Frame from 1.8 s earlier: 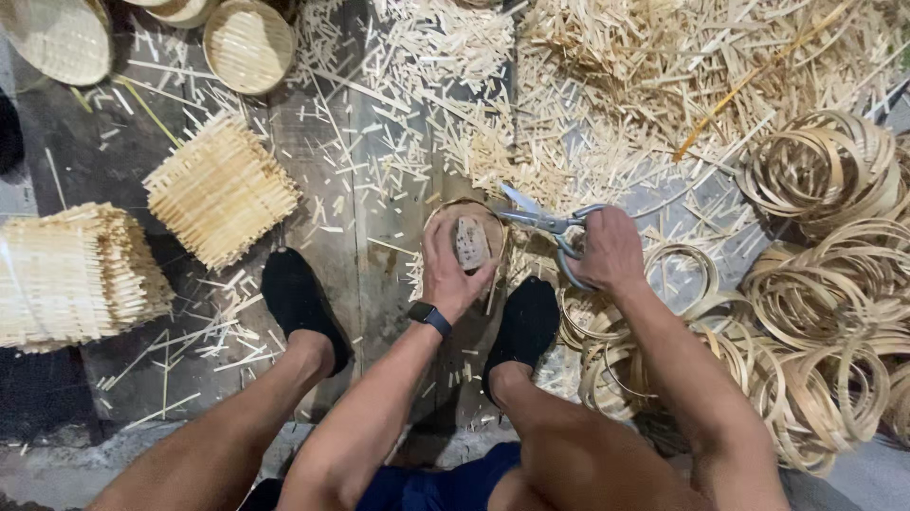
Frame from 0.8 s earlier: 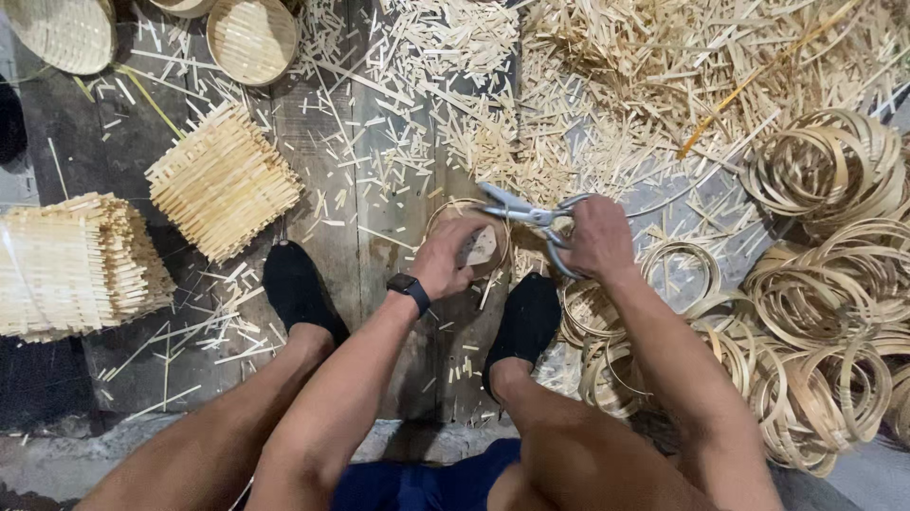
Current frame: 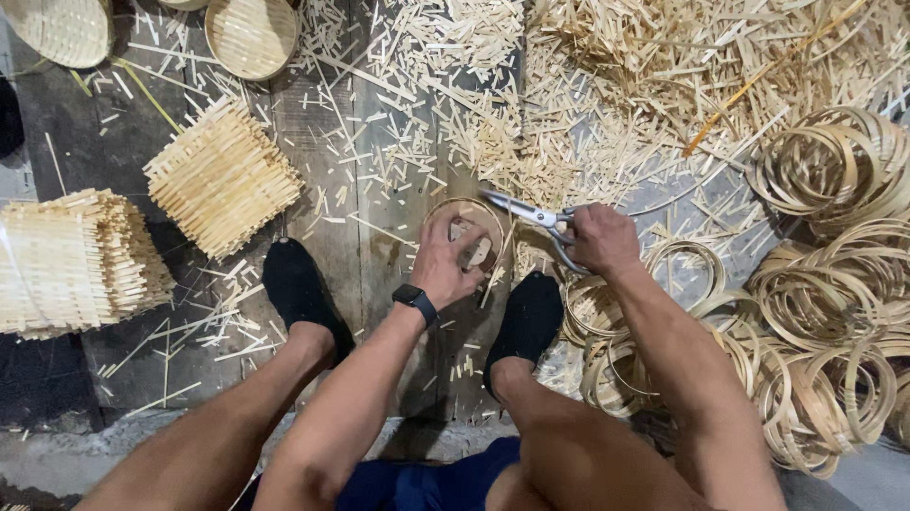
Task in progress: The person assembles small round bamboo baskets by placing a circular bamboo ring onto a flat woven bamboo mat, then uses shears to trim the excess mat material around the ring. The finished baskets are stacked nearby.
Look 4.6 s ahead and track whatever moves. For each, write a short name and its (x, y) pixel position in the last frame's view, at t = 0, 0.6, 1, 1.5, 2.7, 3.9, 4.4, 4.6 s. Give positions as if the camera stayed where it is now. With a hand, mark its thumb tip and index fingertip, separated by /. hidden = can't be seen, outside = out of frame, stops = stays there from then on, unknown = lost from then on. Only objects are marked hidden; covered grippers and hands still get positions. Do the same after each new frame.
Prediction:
grey metal shears: (546, 220) (578, 198) (619, 177) stops
round wooden mold with block handle: (466, 241) (466, 240) (483, 243) (484, 241) (478, 244) (440, 244) stops
flat woven bamboo mat: (223, 177) (223, 177) (223, 177) (223, 177) (223, 177) (223, 177) (212, 166) (196, 165)
left hand: (475, 270)/(483, 230) (467, 247)/(458, 208) (469, 213)/(464, 202) (460, 204)/(458, 203) (459, 223)/(460, 213) (379, 213)/(365, 192) (229, 219)/(210, 184) (150, 180)/(143, 167)
right hand: (570, 229)/(580, 221) (575, 222)/(599, 212) (517, 226)/(521, 219) (516, 224)/(516, 227) (466, 272)/(495, 245) (471, 252)/(471, 240) (483, 255)/(477, 270) (493, 244)/(483, 252)

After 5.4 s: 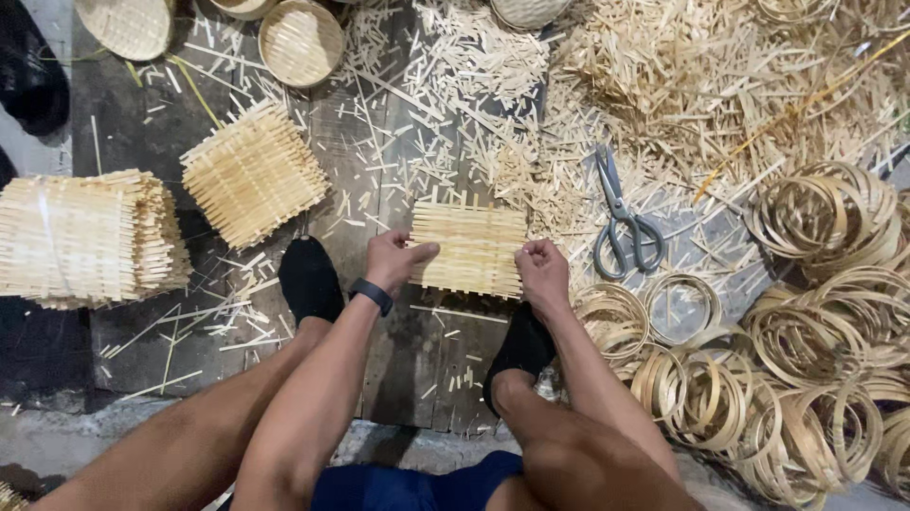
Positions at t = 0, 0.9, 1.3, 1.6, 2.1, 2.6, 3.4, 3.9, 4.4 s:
flat woven bamboo mat: (468, 248) (473, 246) (477, 244) (477, 246) (502, 248) stops
thin bamboo ring: hidden hidden hidden hidden hidden hidden hidden (696, 324) (632, 379)
small coil of bamboo rings: (609, 319) (609, 319) (609, 319) (609, 319) (609, 319) (611, 327) (705, 297) (730, 270) (730, 270)
left hand: (433, 248)/(421, 240) (468, 287)/(463, 288) (468, 287)/(466, 287) (467, 286)/(465, 285) (479, 294)/(482, 296) (516, 325)/(512, 319) (554, 329)/(547, 318) (661, 282)/(670, 276) (596, 287)/(612, 295)
right hand: (516, 254)/(522, 253) (512, 256)/(526, 248) (513, 257)/(528, 249) (522, 259)/(530, 251) (692, 300)/(702, 300) (645, 319)/(665, 314) (785, 302)/(796, 295) (746, 306)/(773, 269) (636, 325)/(648, 310)

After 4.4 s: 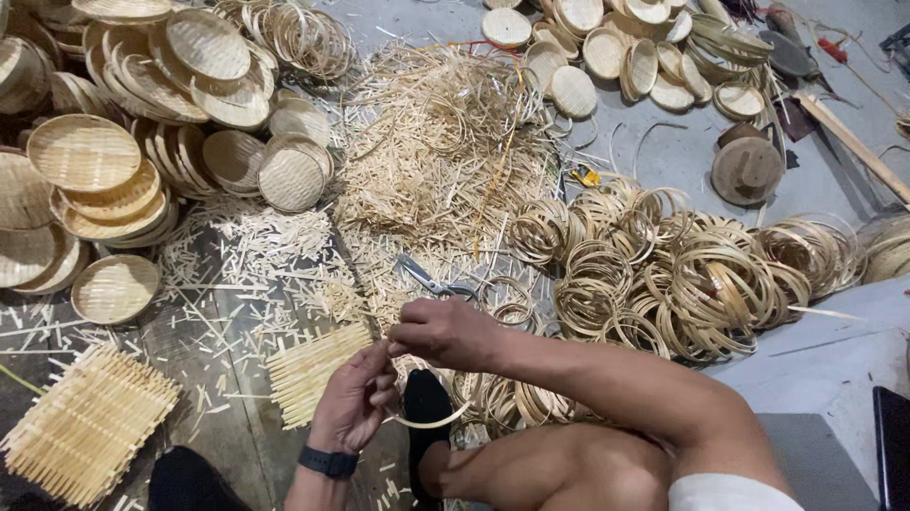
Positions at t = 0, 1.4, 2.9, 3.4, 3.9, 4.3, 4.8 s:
thin bamboo ring: (427, 387) (294, 333) (310, 367) (315, 373) (331, 365) (338, 366) (353, 362)
left hand: (374, 346)/(390, 346) (249, 331)/(245, 365) (269, 382)/(261, 378) (273, 382)/(266, 382) (294, 374)/(283, 369) (304, 362)/(297, 361) (334, 332)/(327, 327)
right hand: (398, 349)/(397, 335) (337, 297)/(342, 331) (342, 352)/(348, 345) (350, 352)/(354, 347) (363, 348)/(369, 341) (369, 351)/(374, 343) (350, 395)/(356, 404)

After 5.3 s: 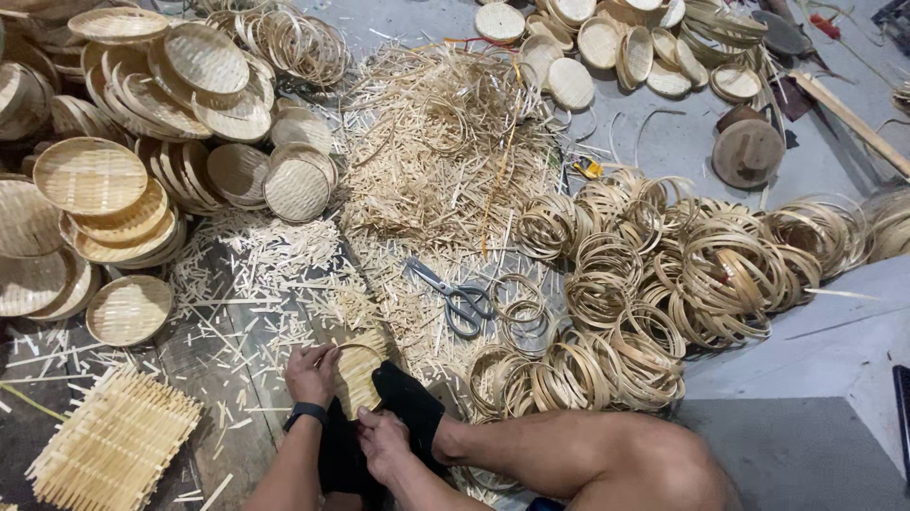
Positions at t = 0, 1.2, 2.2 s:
thin bamboo ring: (357, 380) (357, 381) (341, 390)
left hand: (336, 351)/(329, 346) (332, 347)/(330, 353) (314, 376)/(297, 375)
right hand: (361, 414)/(368, 413) (355, 412)/(359, 426) (307, 369)/(319, 368)

